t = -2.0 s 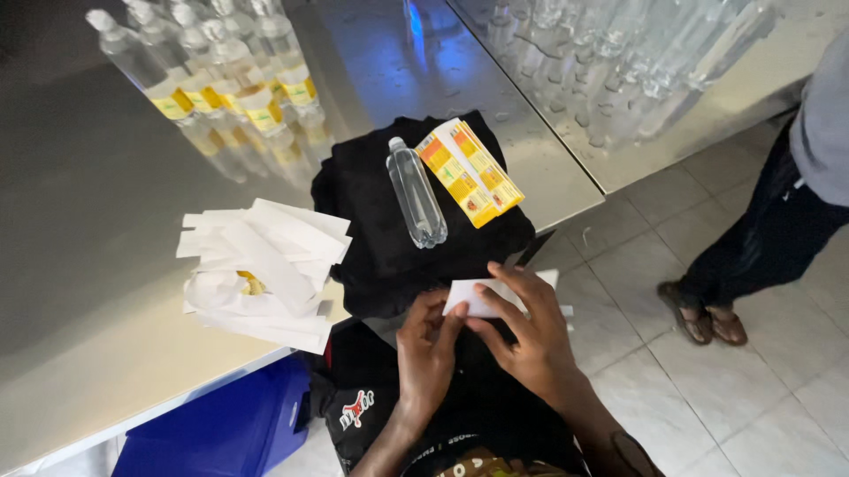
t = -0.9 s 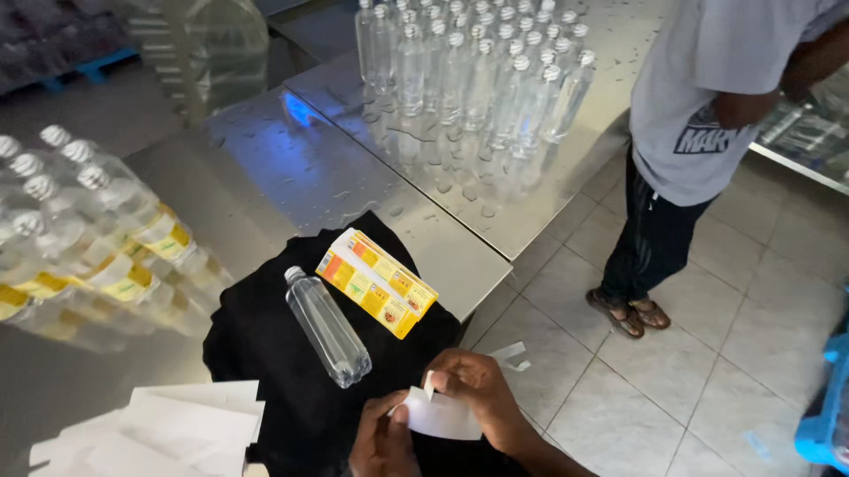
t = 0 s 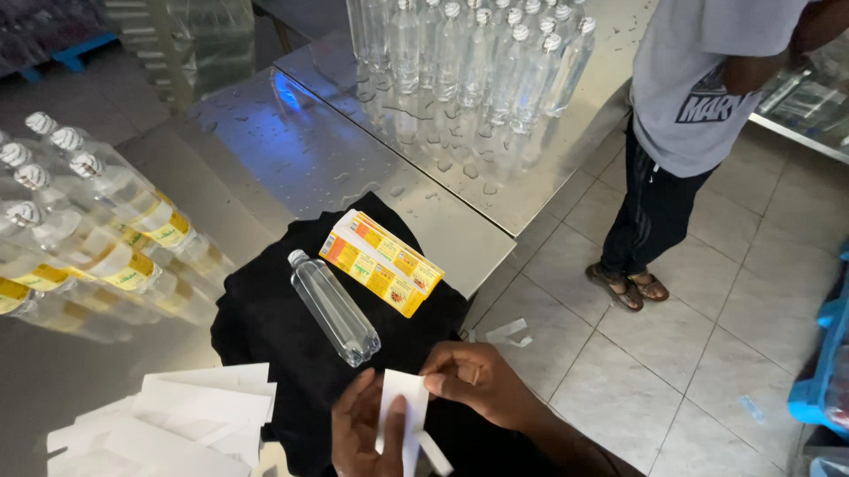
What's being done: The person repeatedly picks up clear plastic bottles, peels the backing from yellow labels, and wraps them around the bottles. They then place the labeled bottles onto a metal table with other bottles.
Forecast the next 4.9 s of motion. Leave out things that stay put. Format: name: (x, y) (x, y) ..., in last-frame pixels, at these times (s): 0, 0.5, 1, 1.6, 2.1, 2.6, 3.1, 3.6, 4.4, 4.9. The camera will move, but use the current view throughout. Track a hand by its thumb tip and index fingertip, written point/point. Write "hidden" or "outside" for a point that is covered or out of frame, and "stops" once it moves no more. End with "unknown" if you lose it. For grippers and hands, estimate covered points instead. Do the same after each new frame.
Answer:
yellow bottle label: (402, 413) (415, 385) (384, 366) (447, 288) (436, 317) (447, 346) (451, 353) (422, 360) (433, 318) (463, 290)
white backing paper strip: hidden hidden (349, 406) (150, 435) (152, 428) (152, 428) (152, 428) hidden hidden hidden
thin white backing strip: hidden hidden hidden hidden hidden hidden hidden hidden (292, 352) (196, 426)
left hand: (399, 399)/(367, 375) (396, 462)/(371, 410) (291, 420)/(309, 407) (93, 474)/(113, 464) (188, 440)/(182, 435) (440, 345)/(440, 329) (438, 372)/(437, 357) (406, 364)/(415, 347) (235, 371)/(232, 361) outside/(37, 461)
right hand: (427, 382)/(425, 381) (404, 424)/(404, 421) (407, 395)/(404, 388) (488, 285)/(478, 277) (483, 298)/(474, 285) (481, 346)/(466, 325) (466, 358)/(444, 355) (455, 348)/(433, 341) (500, 296)/(498, 271) (504, 279)/(501, 245)

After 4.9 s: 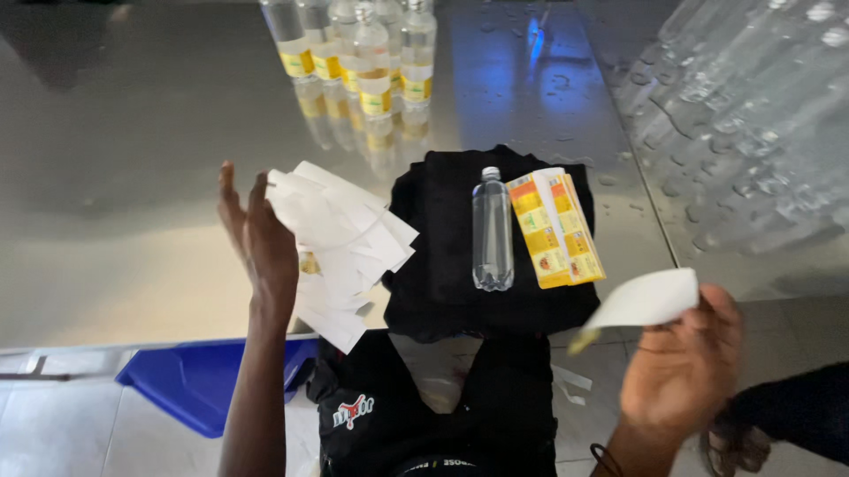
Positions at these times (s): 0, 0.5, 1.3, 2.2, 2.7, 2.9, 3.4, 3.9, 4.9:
clear plastic bottle: (492, 231) (492, 231) (492, 231) (492, 231) (492, 231) (492, 231) (492, 231) (492, 231) (418, 286)
yellow bottle label: (637, 302) (529, 276) (486, 269) (504, 251) (500, 247) (500, 247) (500, 250) (497, 254) (451, 319)
left hand: (264, 206)/(272, 177) (523, 315)/(509, 285) (480, 263)/(462, 229) (485, 250)/(477, 255) (488, 239)/(475, 243) (489, 238)/(477, 242) (486, 241)/(476, 245) (483, 250)/(473, 245) (415, 291)/(385, 250)
right hand: (694, 324)/(715, 294) (546, 304)/(548, 282) (579, 307)/(558, 267) (535, 251)/(541, 247) (527, 242)/(532, 239) (525, 245)/(531, 239) (526, 250)/(529, 245) (520, 255)/(529, 249) (466, 332)/(478, 275)

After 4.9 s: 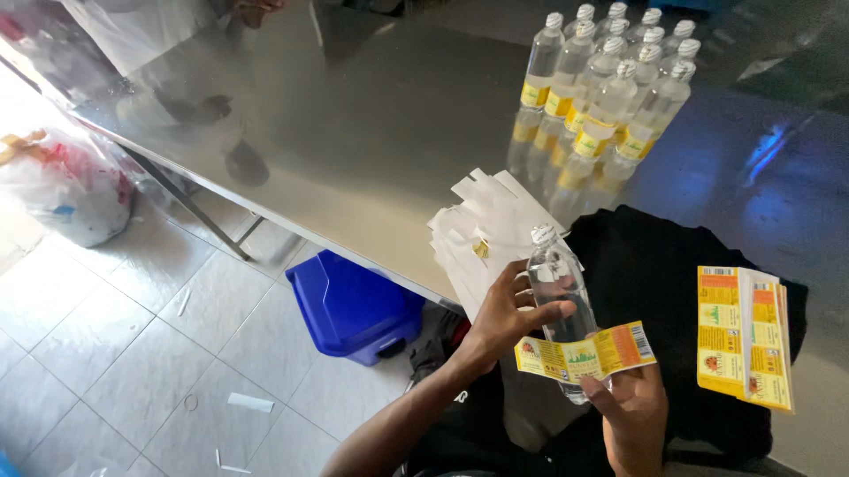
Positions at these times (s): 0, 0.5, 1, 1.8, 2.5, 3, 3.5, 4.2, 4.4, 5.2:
clear plastic bottle: (564, 311) (590, 343) (617, 335) (684, 403) (590, 234) (514, 109) (540, 103) stops
clear plastic bottle: hidden hidden hidden hidden hidden hidden hidden (672, 300) (643, 304) (646, 299)
yellow bottle label: (584, 355) (603, 393) (610, 380) (630, 358) (565, 253) (512, 133) (536, 120) stops
left hand: (570, 308)/(548, 267) (602, 361)/(570, 300) (628, 367)/(608, 286) (624, 365)/(627, 334) (572, 287)/(555, 219) (522, 150)/(499, 124) (499, 141)/(480, 144) (561, 366)/(571, 324) (549, 383)/(559, 347) (570, 401)/(581, 400)
right hand: (590, 378)/(623, 334) (579, 377)/(635, 344) (622, 404)/(653, 354) (617, 399)/(681, 363) (566, 271)/(597, 223) (788, 225)/(813, 201) outside (678, 263)/(686, 263) (653, 258)/(682, 253) (737, 379)/(765, 364)

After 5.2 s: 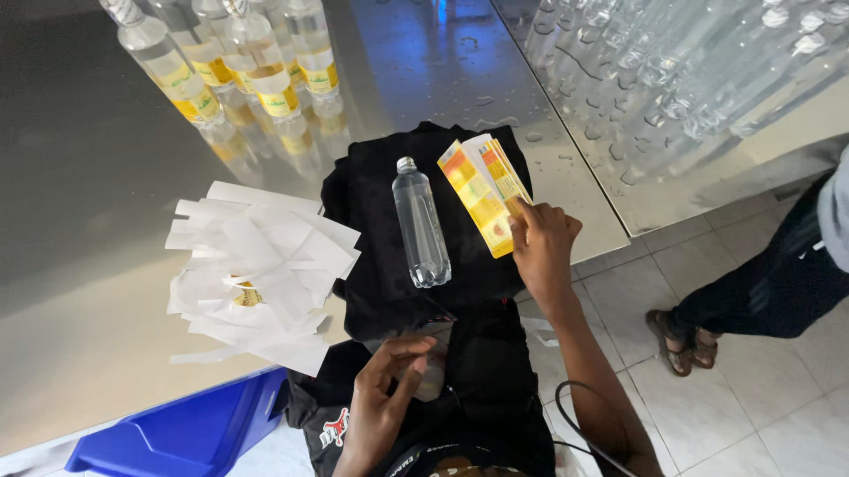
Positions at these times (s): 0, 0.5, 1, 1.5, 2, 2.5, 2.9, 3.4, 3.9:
yellow bottle label: (478, 199) (391, 284) (387, 305) (412, 306) (426, 320) (429, 307) (401, 325) (439, 304) (434, 345)
left hand: (421, 362)/(429, 350) (360, 284)/(354, 257) (339, 297)/(341, 282) (402, 307)/(405, 288) (415, 312)/(420, 302) (383, 304)/(381, 293) (402, 306)/(366, 266) (380, 331)/(379, 312) (429, 366)/(433, 339)
right hand: (512, 225)/(519, 202) (450, 342)/(438, 326) (440, 345)/(427, 332) (433, 311)/(426, 284) (428, 313)/(423, 296) (489, 305)/(484, 301) (489, 315)/(477, 301) (482, 300)/(475, 290) (445, 354)/(436, 352)

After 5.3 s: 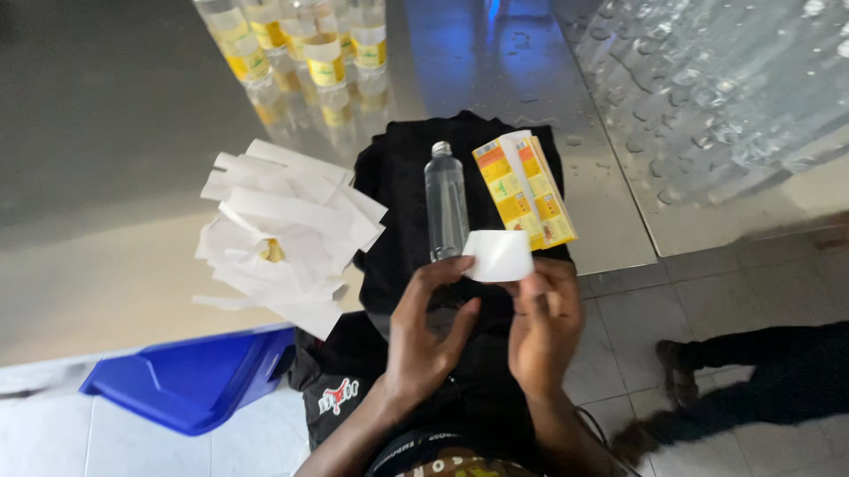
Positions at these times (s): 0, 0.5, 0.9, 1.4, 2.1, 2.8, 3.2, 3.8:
clear plastic bottle: (446, 203) (446, 203) (446, 203) (446, 203) (446, 203) (451, 202) (445, 227) (488, 288)
yellow bottle label: (497, 256) (441, 264) (459, 266) (456, 233) (453, 231) (459, 229) (485, 267) (526, 319)
left hand: (467, 297)/(456, 270) (429, 266)/(414, 226) (444, 314)/(434, 301) (426, 236)/(425, 239) (429, 229)/(423, 232) (441, 232)/(433, 230) (406, 245)/(391, 205) (512, 316)/(471, 252)
right hand: (531, 283)/(531, 270) (496, 281)/(496, 256) (493, 261)/(494, 258) (492, 229)/(493, 233) (484, 220)/(489, 228) (452, 259)/(495, 219) (481, 310)/(536, 240) (482, 335)/(535, 281)

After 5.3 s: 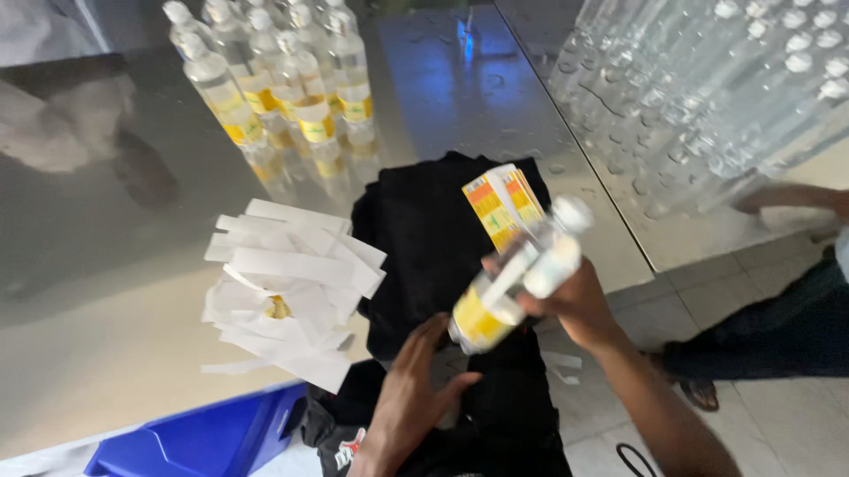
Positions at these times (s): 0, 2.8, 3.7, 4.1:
left hand: (476, 377)/(445, 321) (396, 352)/(388, 325) (433, 377)/(467, 310) (424, 381)/(454, 355)
right hand: (521, 305)/(512, 246) (424, 233)/(462, 224) (548, 294)/(505, 261) (533, 294)/(506, 281)

